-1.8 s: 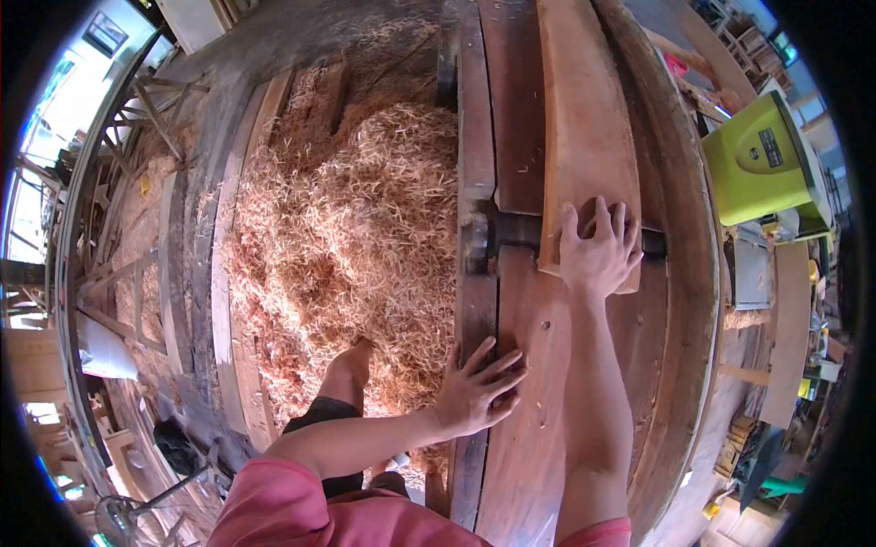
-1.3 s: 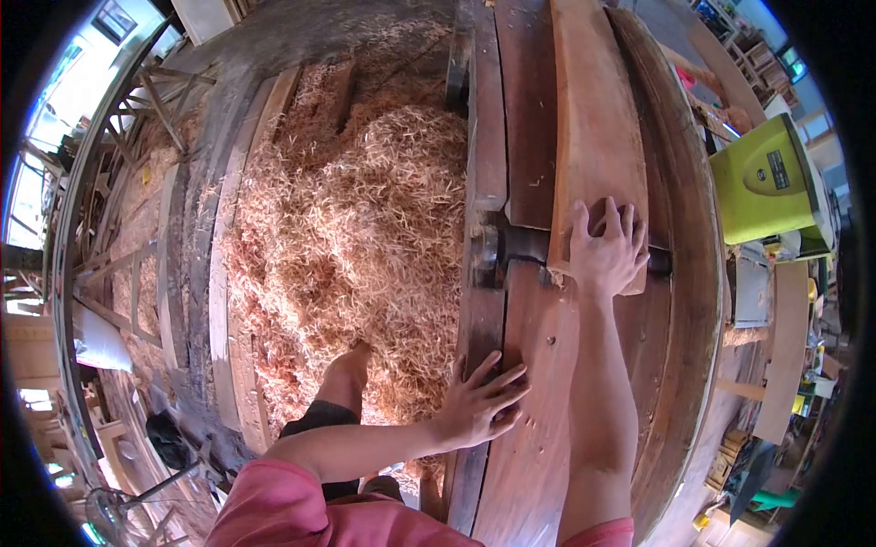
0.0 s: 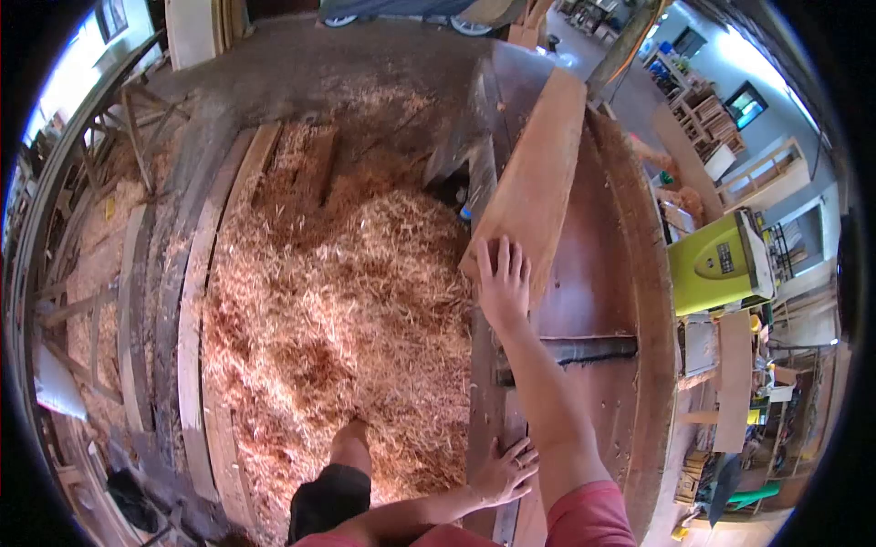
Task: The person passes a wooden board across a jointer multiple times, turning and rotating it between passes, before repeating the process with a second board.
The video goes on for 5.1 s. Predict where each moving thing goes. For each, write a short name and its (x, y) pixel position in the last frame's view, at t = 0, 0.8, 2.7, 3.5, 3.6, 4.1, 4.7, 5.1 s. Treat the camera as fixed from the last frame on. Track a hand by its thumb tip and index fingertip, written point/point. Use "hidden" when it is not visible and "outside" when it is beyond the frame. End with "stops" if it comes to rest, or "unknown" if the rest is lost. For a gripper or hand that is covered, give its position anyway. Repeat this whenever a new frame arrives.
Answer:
wooden board: (537, 178) (599, 435) outside outside outside outside (606, 542) (607, 537)
left hand: (526, 490)/(534, 465) (495, 542)/(507, 527) outside outside outside outside outside/(618, 536) (612, 546)/(622, 524)
right hand: (481, 278)/(486, 238) outside outside outside outside outside outside outside

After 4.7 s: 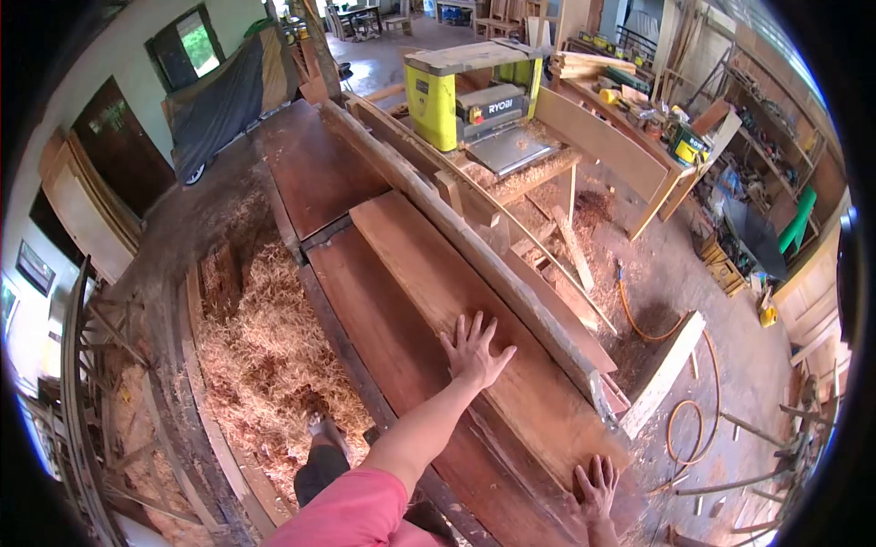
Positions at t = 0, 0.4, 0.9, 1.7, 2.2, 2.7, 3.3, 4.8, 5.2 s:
wooden board: (486, 335) (483, 330) (486, 336) (497, 335) (489, 330) (482, 311) (462, 298) (437, 264) (441, 250)
right hand: (562, 495)/(577, 471) (555, 485)/(569, 462) (552, 478)/(564, 452) (544, 464)/(554, 436) (536, 451)/(547, 425) (526, 435)/(537, 410) (511, 416)/(522, 391) (471, 367)/(488, 342) (460, 357)/(476, 331)

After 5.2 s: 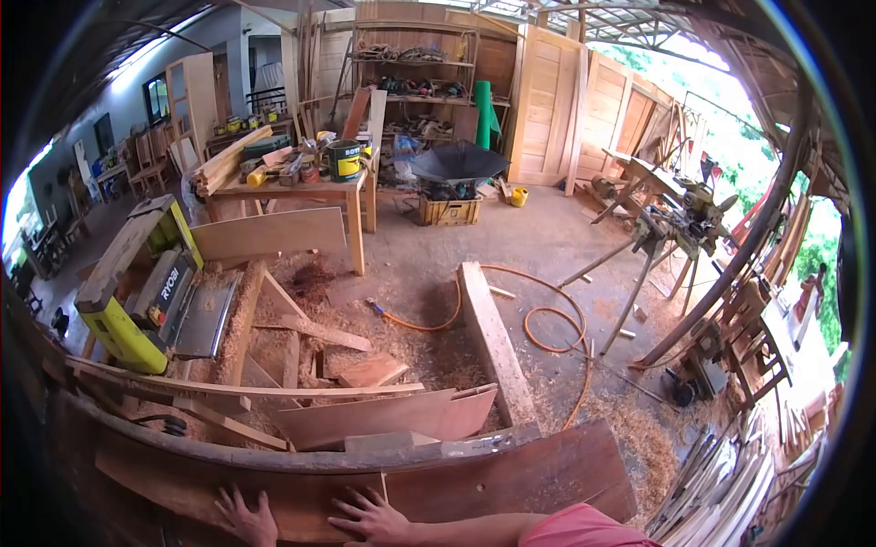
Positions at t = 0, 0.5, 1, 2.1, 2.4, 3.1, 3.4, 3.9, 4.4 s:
wooden board: (235, 492) (224, 494) (209, 493) (153, 489) (140, 487) (127, 480) (123, 483) (115, 492) (119, 499)
left hand: (264, 498)/(232, 486) (244, 495)/(215, 483) (228, 492)/(201, 480) outside outside outside outside outside outside
right hand: outside/(332, 520) (324, 545)/(306, 517) (304, 543)/(286, 513) unknown

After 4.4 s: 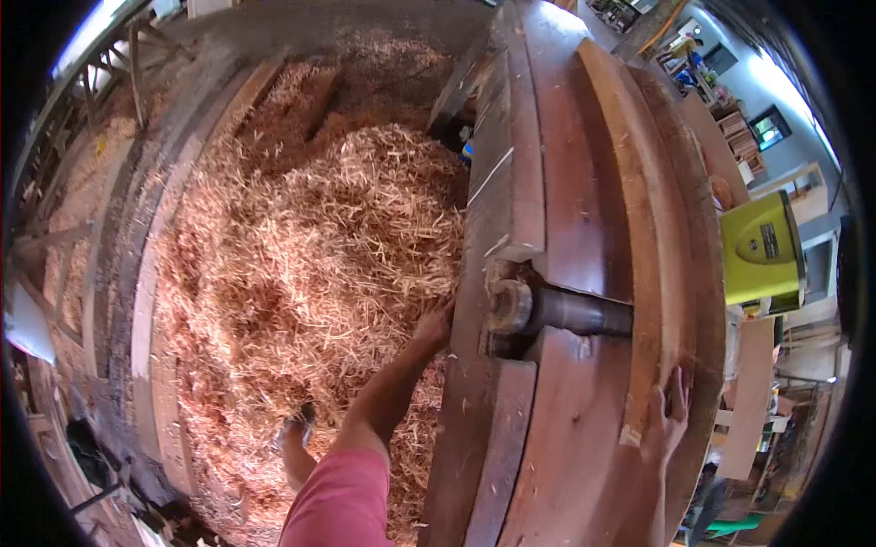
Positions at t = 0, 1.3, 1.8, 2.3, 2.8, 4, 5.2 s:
wooden board: (654, 219) (665, 192) (650, 111) (613, 58) (656, 76) hidden hidden
left hand: (458, 322)/(461, 298) (386, 516)/(399, 498) (509, 489)/(463, 436) (436, 272)/(421, 264) (560, 222)/(509, 242) unknown
right hand: (655, 388)/(677, 368) (658, 316)/(681, 300) (638, 191)/(661, 194) (421, 523)/(475, 481) outside unknown

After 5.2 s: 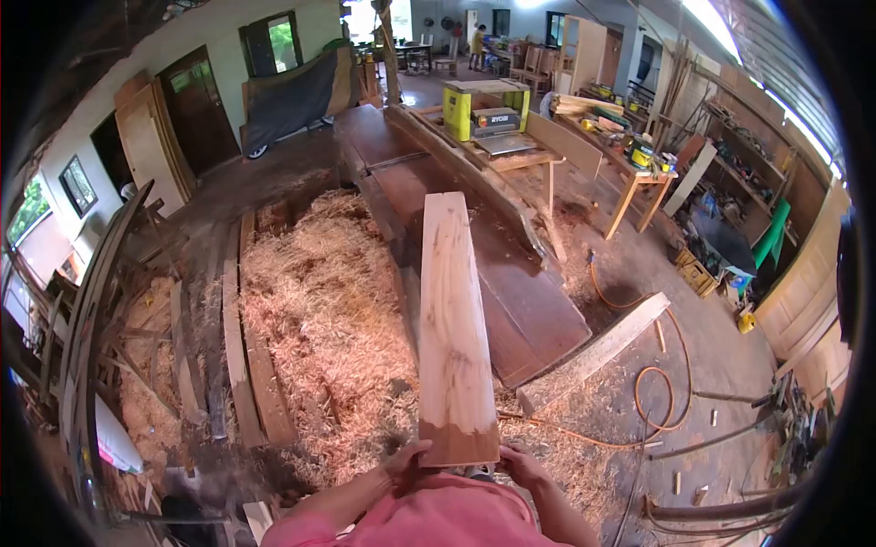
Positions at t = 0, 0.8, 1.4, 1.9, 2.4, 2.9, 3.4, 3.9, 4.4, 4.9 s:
wooden board: (453, 315) (458, 273) (417, 310) (387, 312) (425, 265) (384, 268) (405, 247) (466, 262) (491, 266) (498, 253)
left hand: (426, 442)/(444, 442) (356, 345)/(431, 342) (382, 451)/(364, 429) (319, 441)/(308, 419) (309, 431)/(297, 426) (271, 347)/(270, 333) (329, 259)/(338, 242) (400, 242)/(393, 225) (458, 204)/(441, 184) (471, 204)/(462, 184)
right hand: (500, 445)/(492, 447) (518, 497)/(527, 499) (501, 476)/(505, 477) (476, 394)/(481, 381) (453, 252)/(454, 232) (467, 250)/(475, 249) (518, 297)/(532, 295) (519, 308)/(548, 305) (518, 311)/(550, 308) (517, 315)/(550, 310)

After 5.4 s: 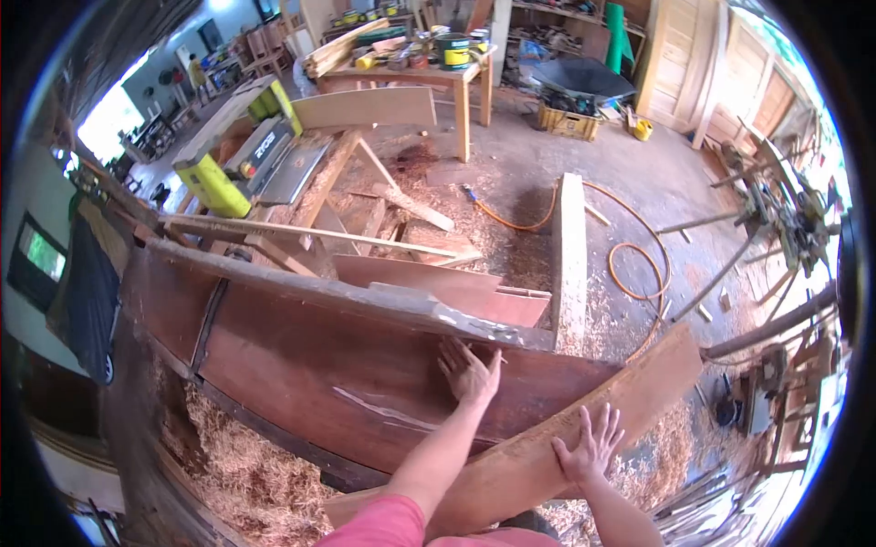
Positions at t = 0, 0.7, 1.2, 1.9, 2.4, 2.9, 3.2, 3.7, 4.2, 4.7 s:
wooden board: (547, 455) (558, 455) (503, 456) (398, 372) (354, 352) (318, 341) (310, 336) (283, 332) (273, 327) (283, 323)
left hand: (498, 351)/(450, 336) (559, 474)/(539, 449) (465, 476)/(435, 457) (420, 361)/(385, 348) (380, 345)/(347, 331) (341, 331)/(310, 319) unknown
right hand: (554, 445)/(585, 411) (582, 441)/(603, 402) (682, 398)/(708, 369) (584, 436)/(593, 400) (547, 420)/(544, 386) (494, 412)/(491, 379) (463, 409)/(459, 372) (438, 401)/(434, 366) (419, 399)/(417, 363) (396, 399)/(396, 364)

